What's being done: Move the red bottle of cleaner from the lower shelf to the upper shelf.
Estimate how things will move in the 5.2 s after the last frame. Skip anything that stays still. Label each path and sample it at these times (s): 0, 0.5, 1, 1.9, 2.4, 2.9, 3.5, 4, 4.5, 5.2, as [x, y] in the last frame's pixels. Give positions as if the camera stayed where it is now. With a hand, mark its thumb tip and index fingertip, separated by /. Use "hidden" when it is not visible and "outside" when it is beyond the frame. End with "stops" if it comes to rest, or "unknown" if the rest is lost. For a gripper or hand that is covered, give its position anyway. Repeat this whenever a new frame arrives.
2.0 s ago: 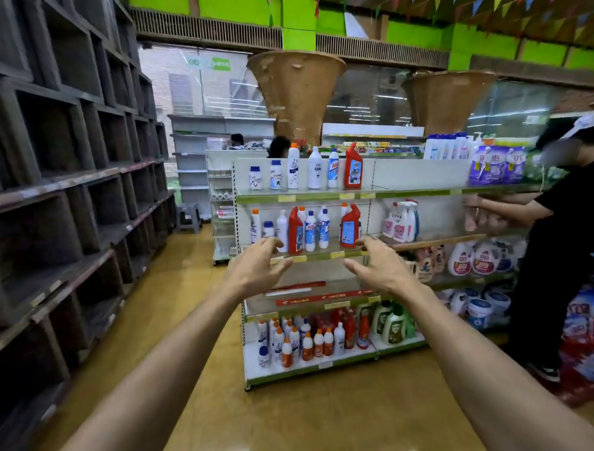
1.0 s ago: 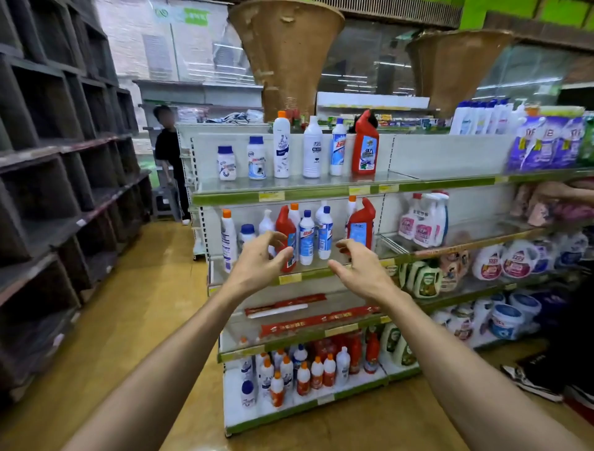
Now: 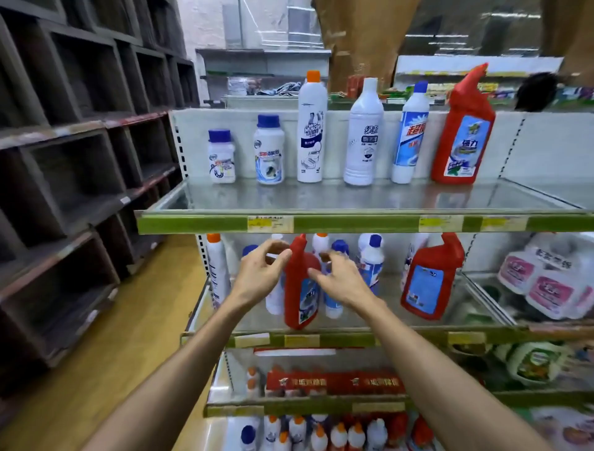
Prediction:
red angled-neck cleaner bottle: [301, 286] [298, 288] [296, 293] [296, 228] [293, 200] [314, 191] [428, 127] [475, 125] [470, 144] [482, 137]
left hand: [289, 251]/[290, 249] [270, 250]/[275, 247] [260, 249]/[266, 245] [262, 220]/[290, 236] [261, 200]/[300, 213] [297, 207]/[304, 209] [444, 144]/[427, 145] [500, 143]/[477, 140] [489, 156]/[470, 150] [492, 149]/[483, 140]
right hand: [309, 270]/[319, 258] [277, 272]/[296, 254] [281, 291]/[289, 262] [310, 157]/[302, 154] [259, 118]/[292, 128] [278, 114]/[320, 115] [464, 84]/[449, 99] [523, 95]/[505, 98] [518, 116]/[500, 114] [531, 130]/[527, 129]

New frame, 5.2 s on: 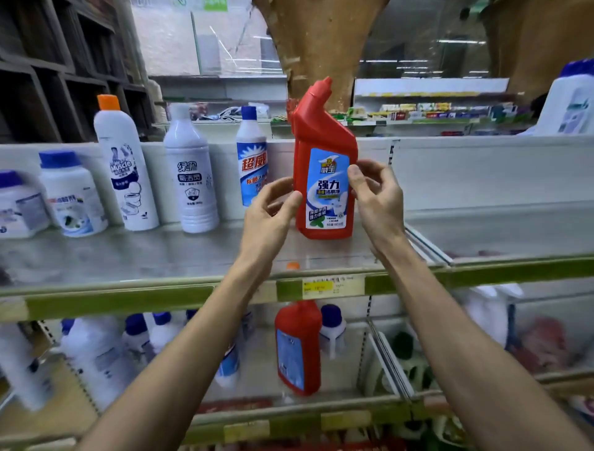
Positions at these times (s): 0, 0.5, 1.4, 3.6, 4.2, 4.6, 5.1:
red angled-neck cleaner bottle: [325, 172] [301, 176] stops
red angled-neck cleaner bottle: [298, 346] [298, 346] [301, 349] [290, 207] [297, 194] [321, 147] [340, 178]
left hand: [299, 193]/[296, 180] [241, 327]/[260, 332] [236, 368]/[249, 365] [240, 210]/[288, 218] [294, 225]/[290, 213] [310, 177]/[316, 173] [335, 209]/[327, 196]
right hand: [350, 167]/[354, 164] [341, 314]/[330, 320] [286, 367]/[304, 343] [259, 111]/[289, 113] [242, 100]/[293, 94] [334, 105]/[332, 122] [359, 156]/[352, 154]

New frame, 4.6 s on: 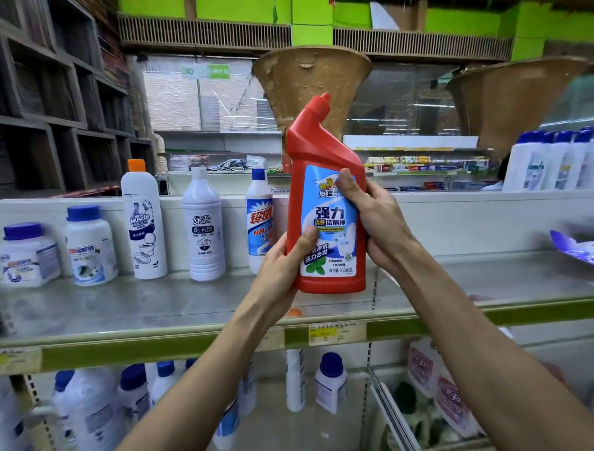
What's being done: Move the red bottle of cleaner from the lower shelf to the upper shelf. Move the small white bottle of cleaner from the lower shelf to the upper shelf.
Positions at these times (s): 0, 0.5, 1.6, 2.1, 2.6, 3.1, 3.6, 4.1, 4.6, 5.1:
red angled-neck cleaner bottle: [325, 206] [340, 231] [335, 235] stops
small white bottle with purple cap: [330, 382] [330, 382] [330, 382] [330, 382] [332, 382] [301, 422] outside outside outside outside
left hand: [318, 233]/[320, 227] [338, 259]/[329, 246] [271, 363]/[286, 371] [298, 370]/[308, 375] [283, 380]/[295, 384] [265, 410]/[268, 410] outside/[110, 450] outside outside outside
right hand: [337, 177]/[334, 187] [357, 214]/[350, 210] [362, 366]/[348, 374] [331, 383]/[347, 360] [320, 384]/[329, 354] [302, 399]/[305, 380] [164, 386]/[162, 387] outside outside outside

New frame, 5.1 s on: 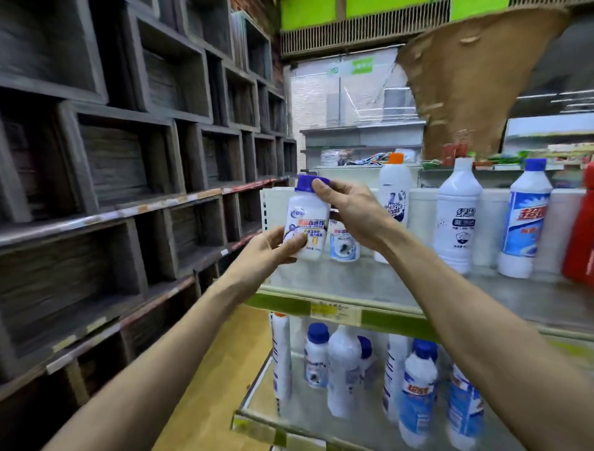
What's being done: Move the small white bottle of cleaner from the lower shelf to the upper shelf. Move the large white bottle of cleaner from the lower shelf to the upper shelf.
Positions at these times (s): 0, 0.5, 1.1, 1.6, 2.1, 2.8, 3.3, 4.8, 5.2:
small white bottle with purple cap: [307, 219] [288, 234] [291, 238] stops
tall white bottle with orange cap: [281, 358] [281, 358] [281, 358] [281, 358] [279, 352] [295, 380] [291, 349] [394, 220] [392, 214]
left hand: [306, 234]/[310, 233] [291, 254]/[294, 246] [291, 255]/[294, 249] [245, 289]/[257, 289] [286, 325]/[270, 312] [304, 355]/[298, 344] [274, 300]/[280, 296] [382, 255]/[379, 240] [377, 255]/[377, 238]
right hand: [312, 185]/[306, 189] [289, 217]/[292, 210] [288, 218]/[297, 212] [313, 284]/[308, 283] [341, 368]/[333, 371] [340, 389]/[337, 388] [284, 407]/[318, 347] [388, 244]/[391, 236] [385, 236]/[391, 230]

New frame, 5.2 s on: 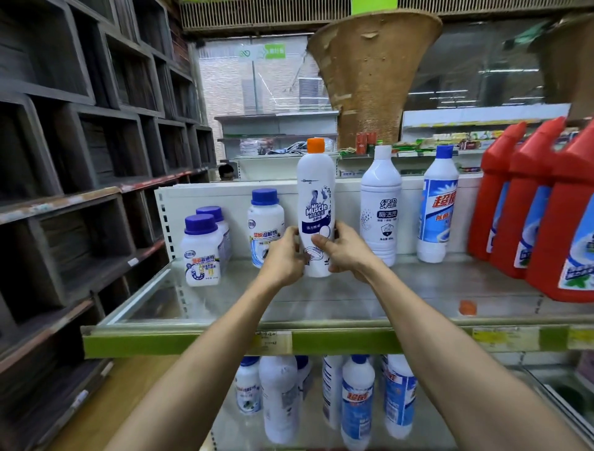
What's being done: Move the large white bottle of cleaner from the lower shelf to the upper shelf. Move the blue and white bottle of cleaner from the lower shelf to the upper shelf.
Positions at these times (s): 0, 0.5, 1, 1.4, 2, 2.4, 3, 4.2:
blue and white cleaner bottle: [357, 403] [357, 403] [357, 403] [356, 401] [343, 433] [318, 418] [323, 395] [485, 203]
left hand: [305, 258]/[303, 239] [317, 248]/[305, 230] [283, 378]/[301, 379] [304, 396]/[317, 404] [295, 422]/[312, 433] [289, 450]/[313, 431] [295, 433]/[332, 429] [502, 257]/[469, 235]
right hand: [312, 236]/[317, 228] [326, 235]/[338, 228] [373, 375]/[362, 380] [354, 401]/[368, 373] [332, 434]/[351, 391] [300, 393]/[333, 356] [333, 293]/[320, 315] [483, 165]/[487, 149]

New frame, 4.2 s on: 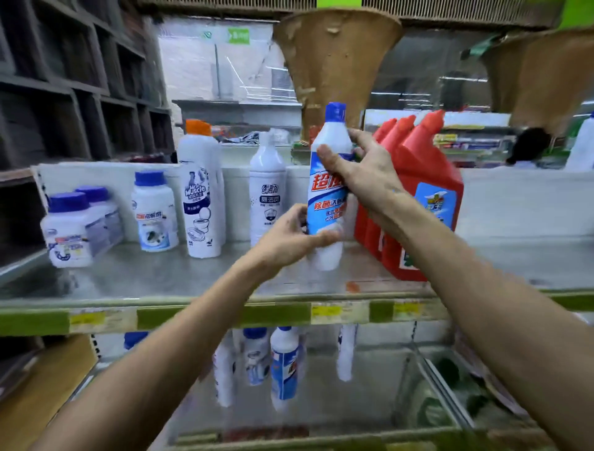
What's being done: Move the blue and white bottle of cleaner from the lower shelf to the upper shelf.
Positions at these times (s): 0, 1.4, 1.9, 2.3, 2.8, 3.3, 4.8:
blue and white cleaner bottle: [284, 363] [284, 363] [284, 363] [284, 359] [290, 382] [292, 447] [333, 212]
left hand: [339, 237]/[324, 218] [293, 247]/[299, 242] [252, 359]/[265, 363] [289, 404]/[273, 374] [298, 418]/[290, 380] outside/[301, 450] [354, 257]/[324, 228]
right hand: [318, 151]/[331, 138] [357, 206]/[355, 199] [335, 359]/[324, 362] [280, 354]/[298, 323] [274, 389]/[291, 353] [301, 381]/[297, 371] [337, 134]/[329, 159]

